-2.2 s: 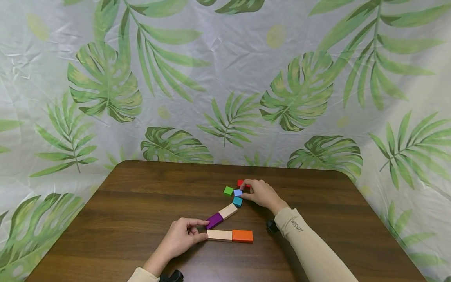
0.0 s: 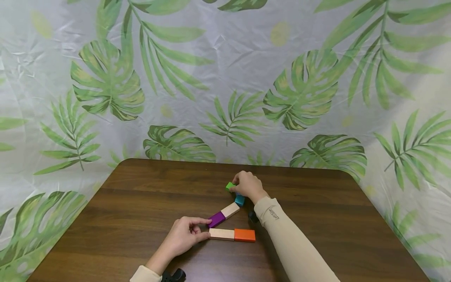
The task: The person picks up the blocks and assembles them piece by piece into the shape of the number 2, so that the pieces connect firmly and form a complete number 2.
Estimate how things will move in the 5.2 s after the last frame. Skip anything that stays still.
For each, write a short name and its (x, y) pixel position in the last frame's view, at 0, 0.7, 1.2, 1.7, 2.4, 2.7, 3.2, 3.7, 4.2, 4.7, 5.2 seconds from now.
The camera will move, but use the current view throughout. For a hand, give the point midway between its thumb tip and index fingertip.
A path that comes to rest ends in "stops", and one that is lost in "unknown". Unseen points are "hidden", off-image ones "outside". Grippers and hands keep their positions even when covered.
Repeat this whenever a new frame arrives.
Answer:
right hand: (234, 187) (238, 186) (238, 185) (237, 184) (238, 183) (237, 184) (238, 184) (245, 189) (244, 191) (248, 185) (260, 182)

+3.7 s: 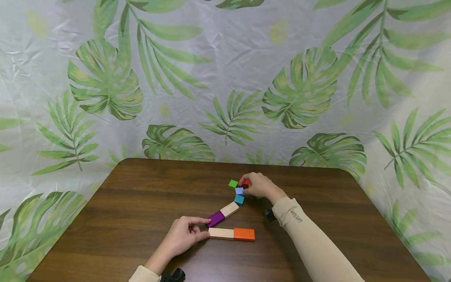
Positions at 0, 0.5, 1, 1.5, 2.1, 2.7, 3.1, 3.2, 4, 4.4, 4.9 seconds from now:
red rectangular block: (246, 183) (246, 183) (247, 182) (247, 182) (247, 182) (250, 182) (254, 182) (256, 182) (258, 182) (255, 178) (237, 177)
right hand: (244, 189) (244, 191) (247, 184) (259, 182) (256, 182) (258, 182) (263, 182) (265, 182) (265, 182) (262, 178) (245, 177)

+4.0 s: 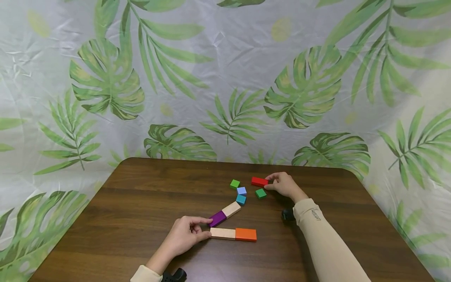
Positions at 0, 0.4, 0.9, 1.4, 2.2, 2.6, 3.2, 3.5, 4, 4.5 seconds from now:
red rectangular block: (260, 182) (257, 178) (239, 177) (224, 184) stops
right hand: (267, 182) (264, 178) (247, 177) (231, 183) (227, 185) (227, 184) (229, 183) (228, 182) (230, 182) (240, 178)

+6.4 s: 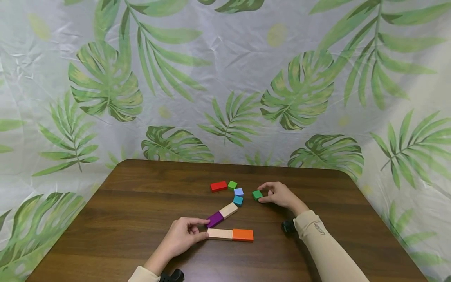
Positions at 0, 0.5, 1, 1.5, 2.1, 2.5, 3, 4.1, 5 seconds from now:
dark green square block: (257, 195) (257, 195) (257, 195) (257, 195) (257, 195) (257, 196) (255, 191) (219, 195) (208, 197)
right hand: (261, 194) (261, 196) (261, 196) (261, 196) (262, 196) (261, 195) (259, 192) (223, 195) (212, 198)

